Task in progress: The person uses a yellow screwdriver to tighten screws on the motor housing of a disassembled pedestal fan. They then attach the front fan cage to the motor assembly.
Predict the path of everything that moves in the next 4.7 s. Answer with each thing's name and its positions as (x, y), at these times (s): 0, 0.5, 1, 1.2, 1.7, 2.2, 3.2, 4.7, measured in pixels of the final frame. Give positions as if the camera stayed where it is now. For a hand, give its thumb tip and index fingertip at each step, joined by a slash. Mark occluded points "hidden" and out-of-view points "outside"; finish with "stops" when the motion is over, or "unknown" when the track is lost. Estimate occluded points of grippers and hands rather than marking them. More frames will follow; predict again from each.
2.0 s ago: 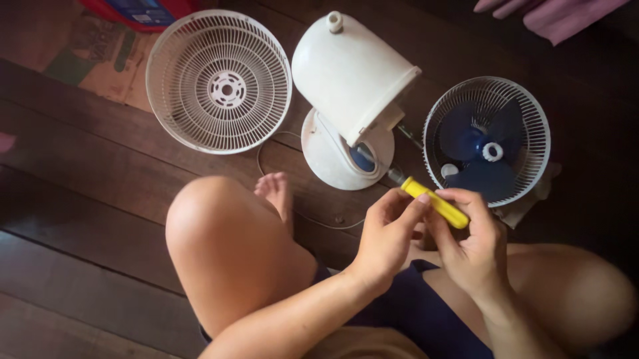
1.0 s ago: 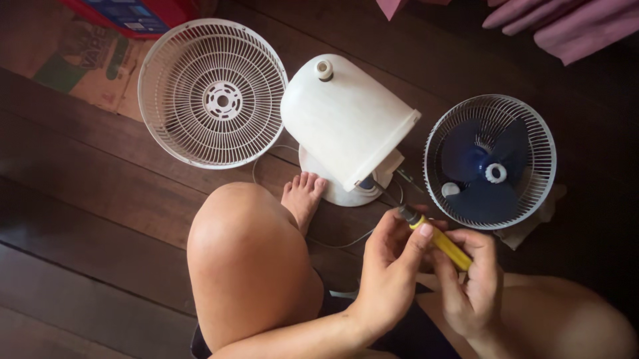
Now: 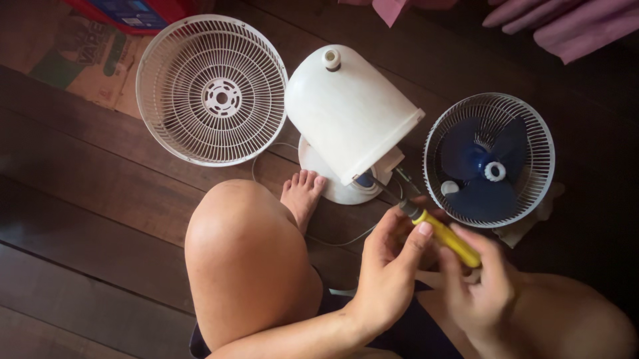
yellow-handled screwdriver: (423, 218) (432, 232) (420, 227) (423, 227) (428, 228) (419, 227) (418, 230) (407, 214)
white fan body with motor housing and base: (349, 120) (349, 120) (349, 120) (371, 121) (378, 117) (364, 124) (362, 122) (363, 116)
left hand: (425, 226)/(429, 204) (417, 225)/(421, 226) (400, 163)/(365, 47) (390, 157)/(388, 62) (389, 148)/(374, 71) (365, 72)/(329, 56) (368, 76)/(325, 58) (362, 66)/(321, 57)
right hand: (448, 243)/(456, 229) (438, 250)/(458, 237) (430, 244)/(446, 227) (434, 244)/(449, 226) (435, 247)/(448, 229) (428, 246)/(436, 229) (413, 245)/(439, 231) (411, 220)/(414, 213)

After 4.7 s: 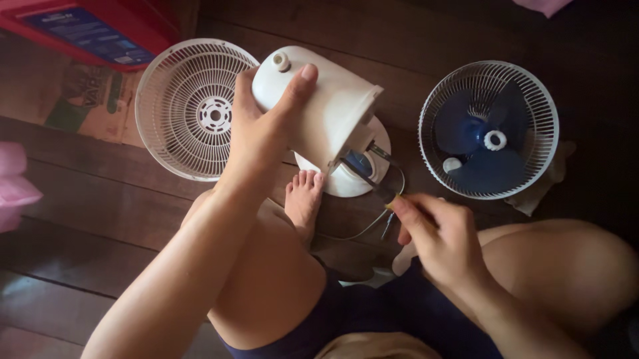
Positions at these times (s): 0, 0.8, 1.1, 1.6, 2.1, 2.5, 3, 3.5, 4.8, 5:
yellow-handled screwdriver: (390, 200) (401, 203) (401, 197) (403, 199) (389, 198) (380, 195) (396, 200) (393, 193) (392, 196) (393, 200)
white fan body with motor housing and base: (329, 118) (322, 124) (317, 125) (314, 121) (312, 120) (315, 119) (312, 118) (319, 118) stops
left hand: (307, 75)/(282, 73) (300, 79)/(281, 76) (294, 84)/(274, 79) (285, 76)/(267, 73) (285, 74)/(267, 75) (285, 71)/(268, 72) (283, 72)/(265, 74) (287, 69)/(271, 73) (291, 72)/(272, 74) (294, 73)/(274, 73)
right hand: (394, 206)/(398, 199) (390, 212)/(410, 200) (396, 207)/(407, 198) (394, 214)/(416, 197) (382, 209)/(398, 196) (382, 203)/(387, 195) (387, 213)/(406, 194) (388, 205)/(400, 189) (388, 205)/(402, 188) (382, 202)/(384, 195)

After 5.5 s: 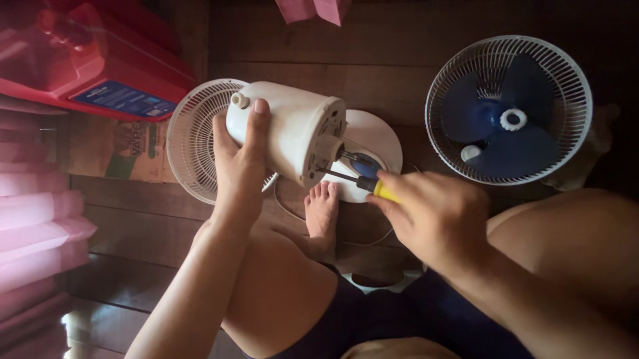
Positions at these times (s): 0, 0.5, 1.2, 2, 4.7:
yellow-handled screwdriver: (380, 189) (379, 200) (376, 193) (385, 182) (362, 124)
white fan body with motor housing and base: (301, 136) (301, 132) (303, 133) (277, 101) hidden
left hand: (259, 103)/(252, 105) (257, 102)/(251, 101) (264, 105)/(257, 107) (218, 36)/(231, 49) unknown
right hand: (376, 191)/(384, 177) (369, 206)/(375, 196) (372, 202)/(385, 186) (378, 192)/(383, 167) (352, 135)/(366, 118)

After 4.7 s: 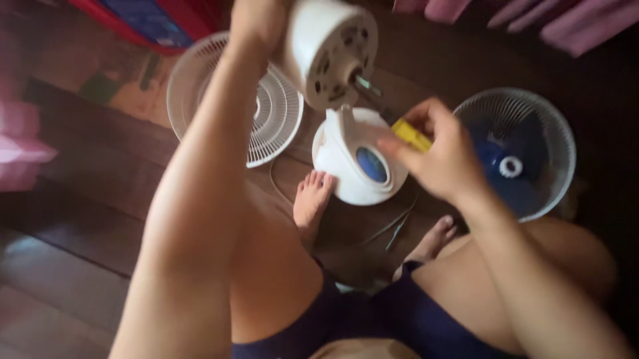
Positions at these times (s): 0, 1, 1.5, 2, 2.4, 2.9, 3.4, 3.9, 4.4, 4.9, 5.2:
yellow-handled screwdriver: (401, 129) (398, 156) (409, 142) (410, 139) (416, 142) (417, 141) (408, 151) (426, 151) (420, 149) (418, 152) (418, 163)
white fan body with motor housing and base: hidden (333, 80) (337, 71) (340, 70) (343, 76) (340, 76) (341, 77) (346, 82) stops
right hand: (390, 135)/(406, 125) (385, 146)/(392, 148) (393, 145)/(409, 141) (399, 140)/(417, 139) (400, 146)/(421, 134) (404, 140)/(412, 141) (402, 141)/(400, 149) (416, 148)/(424, 149) (409, 150)/(420, 151) (404, 157)/(424, 154) (410, 153)/(415, 158)

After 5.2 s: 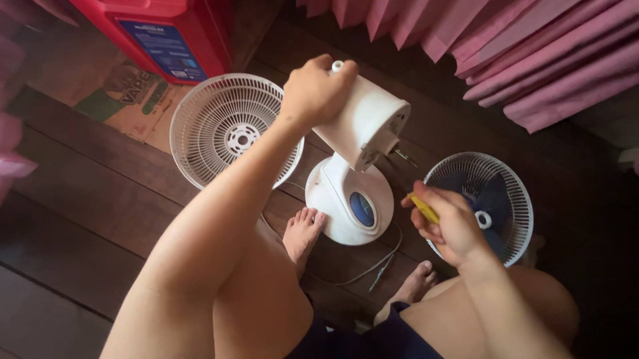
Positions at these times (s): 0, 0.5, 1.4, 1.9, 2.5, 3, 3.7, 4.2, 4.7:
left hand: (350, 66)/(328, 60) (356, 72)/(336, 65) (352, 65)/(331, 62) (358, 73)/(338, 66) (354, 73)/(336, 69) (351, 73)/(335, 72) (350, 75)/(335, 75) (347, 71)/(332, 72) (361, 73)/(340, 78)
right hand: (413, 192)/(415, 198) (421, 189)/(419, 196) (407, 194)/(418, 186) (420, 192)/(416, 194) (410, 190)/(420, 189) (407, 196)/(423, 191) (405, 196)/(410, 199) (398, 194)/(410, 197) (407, 218)/(419, 216)

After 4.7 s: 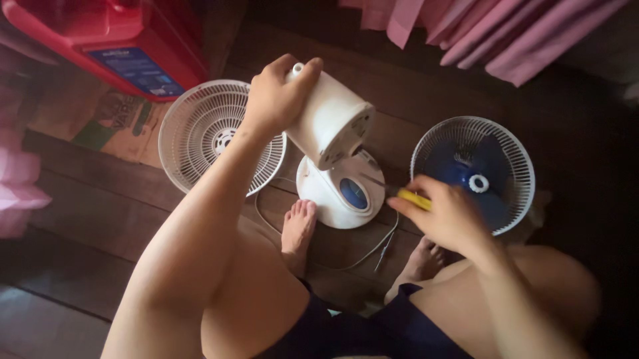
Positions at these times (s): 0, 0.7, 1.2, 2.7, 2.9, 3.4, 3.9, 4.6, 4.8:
yellow-handled screwdriver: (405, 194) (458, 209) (446, 197) (391, 216) (383, 219) (404, 211) stops
white fan body with motor housing and base: (332, 127) (354, 126) (359, 126) (357, 108) (358, 109) (366, 119) (362, 113) (369, 114) (371, 113)
left hand: (316, 65)/(302, 72) (367, 64)/(349, 59) (356, 53)/(341, 38) (362, 144)/(359, 131) (360, 146)/(359, 136) (366, 157)/(366, 149) (362, 145)/(360, 139) (367, 147)/(367, 141) (369, 146)/(369, 141)
right hand: (396, 200)/(410, 197) (444, 215)/(458, 210) (436, 201)/(441, 197) (383, 220)/(394, 219) (377, 222)/(387, 221) (400, 93)/(401, 62) (370, 79)/(388, 51) (496, 185)/(507, 186) (545, 223)/(555, 234)

